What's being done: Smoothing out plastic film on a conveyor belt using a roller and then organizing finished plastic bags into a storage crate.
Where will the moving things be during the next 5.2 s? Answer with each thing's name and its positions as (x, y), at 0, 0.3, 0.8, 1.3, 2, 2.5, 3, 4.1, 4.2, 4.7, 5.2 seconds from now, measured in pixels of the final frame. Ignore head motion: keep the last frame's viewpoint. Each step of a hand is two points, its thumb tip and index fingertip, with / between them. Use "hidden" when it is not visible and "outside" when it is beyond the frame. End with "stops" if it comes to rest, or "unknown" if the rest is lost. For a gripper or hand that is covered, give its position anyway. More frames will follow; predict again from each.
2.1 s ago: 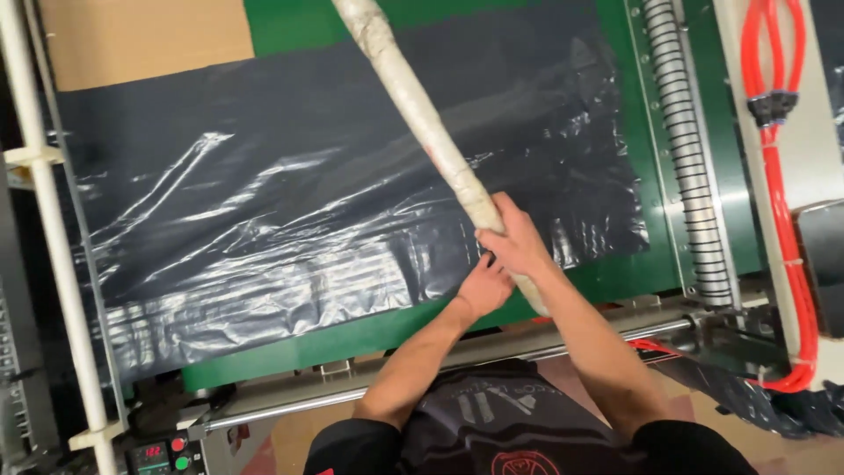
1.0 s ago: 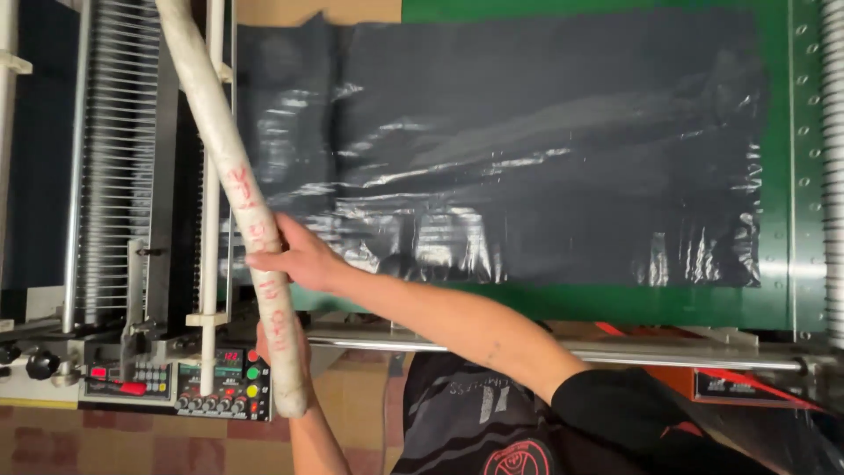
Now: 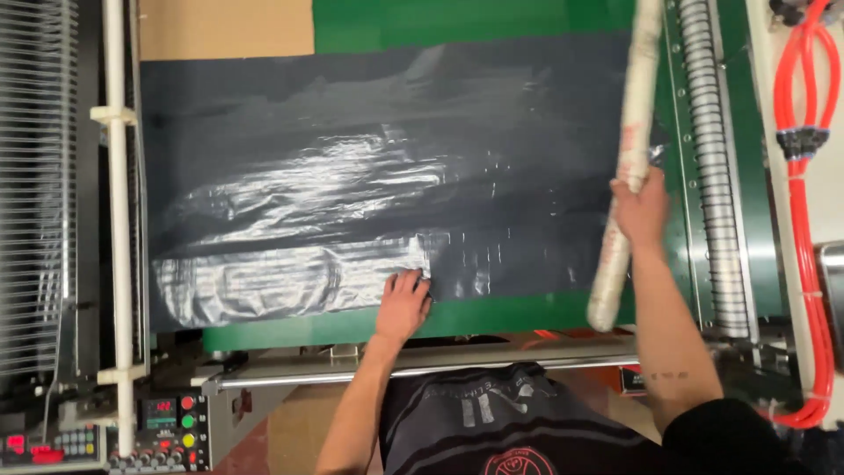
long white wrapped roller stick with red writing: (636, 116) (472, 130) (152, 182) (625, 127) (390, 128) (127, 211) (631, 120) (143, 205) (215, 177) (631, 137) (441, 110)
left hand: (427, 301)/(427, 284) (421, 305)/(425, 295) (195, 281)/(192, 273) (323, 248)/(290, 220) (365, 258)/(346, 230) (219, 319)/(205, 314) (289, 274)/(275, 258) (224, 318)/(214, 311) (238, 311)/(230, 304) (319, 268)/(299, 243) (336, 278)/(308, 250)
right hand: (611, 181)/(633, 174) (468, 203)/(478, 178) (200, 261)/(215, 236) (602, 183)/(624, 185) (397, 211)/(401, 184) (183, 290)/(189, 263) (602, 181)/(619, 179) (192, 282)/(199, 256) (255, 247)/(261, 228) (615, 191)/(638, 186) (443, 184)/(452, 168)

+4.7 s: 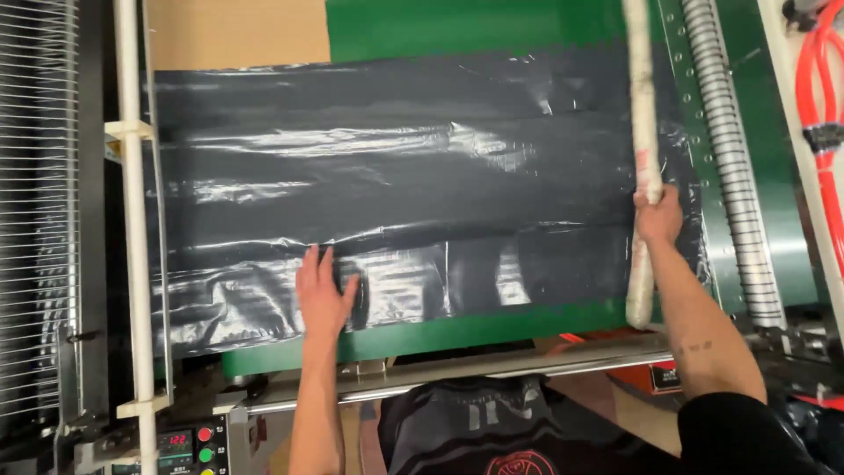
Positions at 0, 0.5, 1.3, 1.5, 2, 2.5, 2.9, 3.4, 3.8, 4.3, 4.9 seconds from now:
long white wrapped roller stick with red writing: (645, 139) (477, 114) (396, 151) (575, 185) (515, 103) (200, 242) (367, 166) (647, 112) (456, 119) (213, 182) (632, 154)
left hand: (352, 278)/(332, 253) (369, 288)/(340, 260) (304, 316)/(295, 306) (313, 318)/(303, 307) (358, 290)/(343, 265) (398, 301)/(395, 274) (431, 345)/(433, 326) (412, 299)/(405, 273) (425, 292)/(403, 252) (306, 291)/(292, 283) (365, 280)/(348, 255)
right hand: (632, 191)/(653, 185) (480, 187)/(488, 172) (422, 230)/(421, 216) (546, 207)/(549, 201) (510, 180)/(523, 168) (281, 323)/(274, 284) (397, 232)/(402, 215) (624, 174)/(650, 163) (464, 201)/(480, 176) (282, 278)/(284, 239) (611, 200)/(634, 196)

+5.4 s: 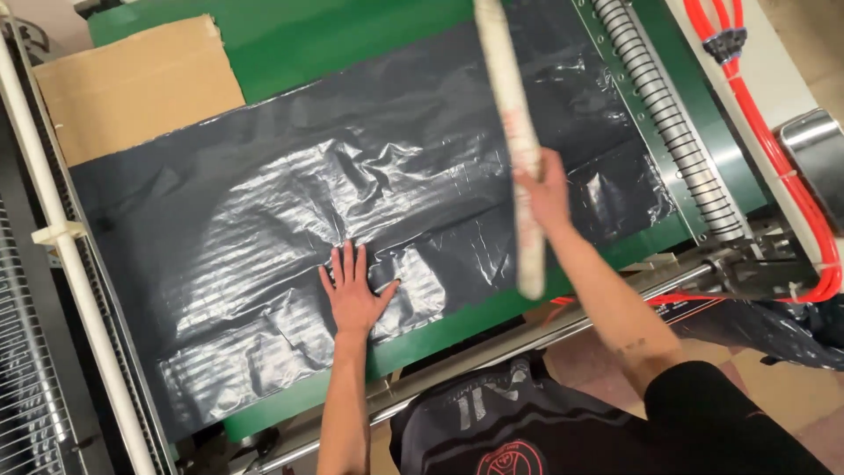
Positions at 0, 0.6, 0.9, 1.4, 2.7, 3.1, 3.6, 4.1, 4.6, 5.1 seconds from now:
long white wrapped roller stick with red writing: (514, 113) (169, 265) (304, 187) (595, 95) (442, 146) (579, 103) (272, 186) (175, 245) (539, 130) (469, 152)
left hand: (398, 283)/(362, 248) (275, 343)/(258, 337) (301, 345)/(292, 339) (385, 283)/(355, 257) (317, 337)/(307, 327) (367, 296)/(329, 270) (352, 322)/(311, 306) (290, 381)/(272, 372) (368, 340)/(343, 314) (372, 343)/(350, 320)
right hand: (514, 172)/(530, 151) (229, 353)/(227, 311) (351, 246)/(361, 225) (598, 147)/(617, 134) (469, 198)/(477, 185) (581, 160)/(601, 143) (343, 270)/(342, 234) (306, 325)/(300, 289) (541, 186)/(557, 170) (489, 223)/(501, 204)

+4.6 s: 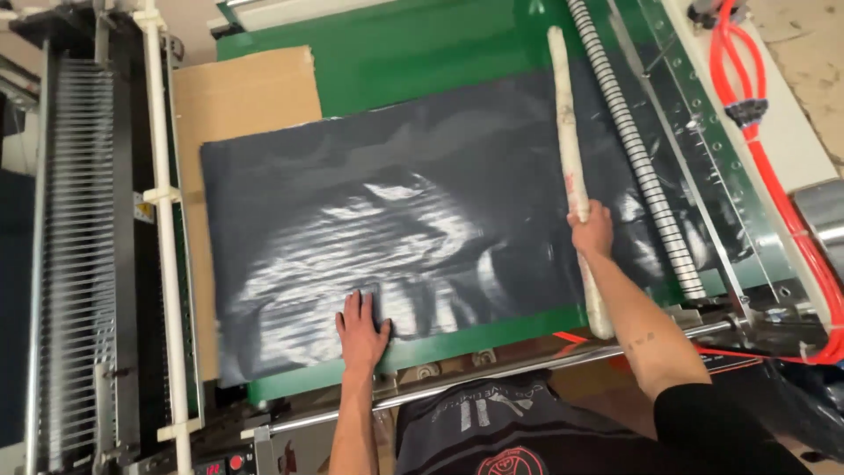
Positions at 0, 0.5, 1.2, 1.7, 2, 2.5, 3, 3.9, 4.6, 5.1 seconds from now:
long white wrapped roller stick with red writing: (572, 165) (504, 174) (460, 186) (274, 209) (357, 198) (612, 148) (485, 146) (181, 215) (462, 174) (591, 144)
left hand: (386, 324)/(369, 297) (389, 330)/(374, 305) (365, 327)/(352, 307) (292, 319)/(276, 307) (331, 328)/(319, 315) (413, 313)/(400, 284) (426, 320)/(411, 289) (265, 326)/(261, 314) (305, 319)/(302, 309) (406, 283)/(381, 254)
right hand: (567, 215)/(585, 204) (513, 240)/(527, 226) (475, 236)/(483, 220) (319, 289)/(322, 259) (401, 257)/(403, 241) (611, 194)/(628, 184) (500, 217)/(513, 198) (252, 300)/(257, 275) (475, 223)/(483, 213) (594, 204)/(613, 191)

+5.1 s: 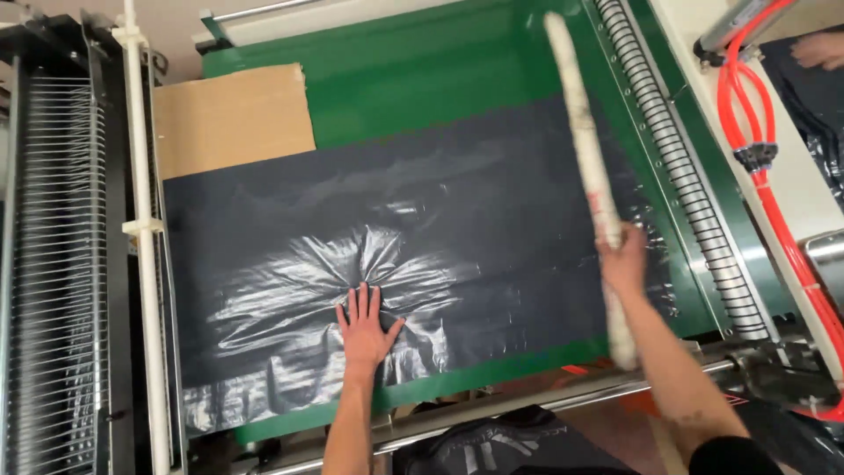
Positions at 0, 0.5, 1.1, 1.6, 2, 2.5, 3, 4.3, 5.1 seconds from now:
long white wrapped roller stick with red writing: (593, 178) (314, 237) (393, 230) (607, 188) (499, 186) (234, 286) (589, 185) (221, 293) (582, 162)
left hand: (403, 321)/(376, 291) (317, 354)/(286, 336) (274, 386)/(274, 379) (407, 332)/(382, 299) (415, 350)/(385, 315) (270, 391)/(251, 381) (369, 345)/(357, 328) (330, 422)/(324, 412) (469, 358)/(458, 318)
right hand: (596, 240)/(616, 226) (336, 316)/(340, 286) (389, 285)/(400, 272) (602, 238)/(622, 227) (495, 250)/(497, 228) (256, 366)/(262, 329) (579, 224)/(594, 213) (279, 359)/(281, 332) (581, 210)/(596, 192)

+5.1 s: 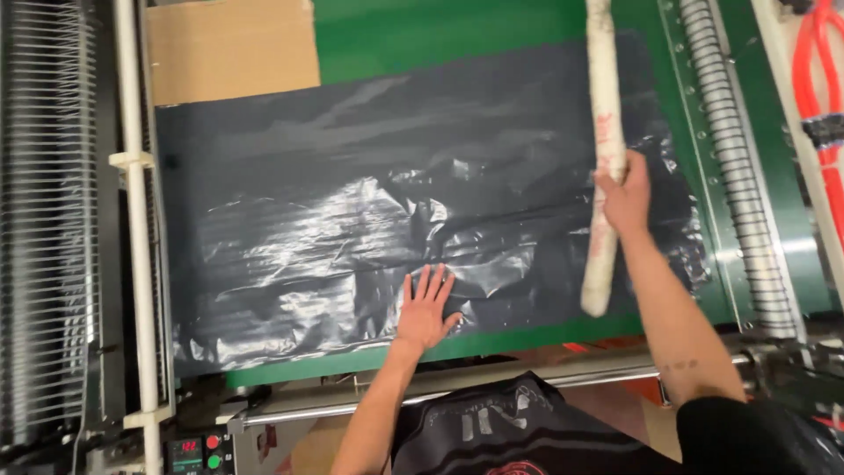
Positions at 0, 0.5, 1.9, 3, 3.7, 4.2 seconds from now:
long white wrapped roller stick with red writing: (607, 116) (315, 183) (504, 141) (666, 150) (426, 151) (278, 207)
left hand: (460, 317)/(452, 276) (316, 322)/(293, 305) (425, 310)/(399, 266) (409, 294)/(400, 271) (378, 302)/(359, 276) (276, 334)/(275, 326)
right hand: (598, 171)/(618, 152) (345, 258)/(343, 226) (503, 202)/(504, 182) (655, 191)/(674, 192) (425, 230)/(424, 213) (303, 259)/(315, 244)

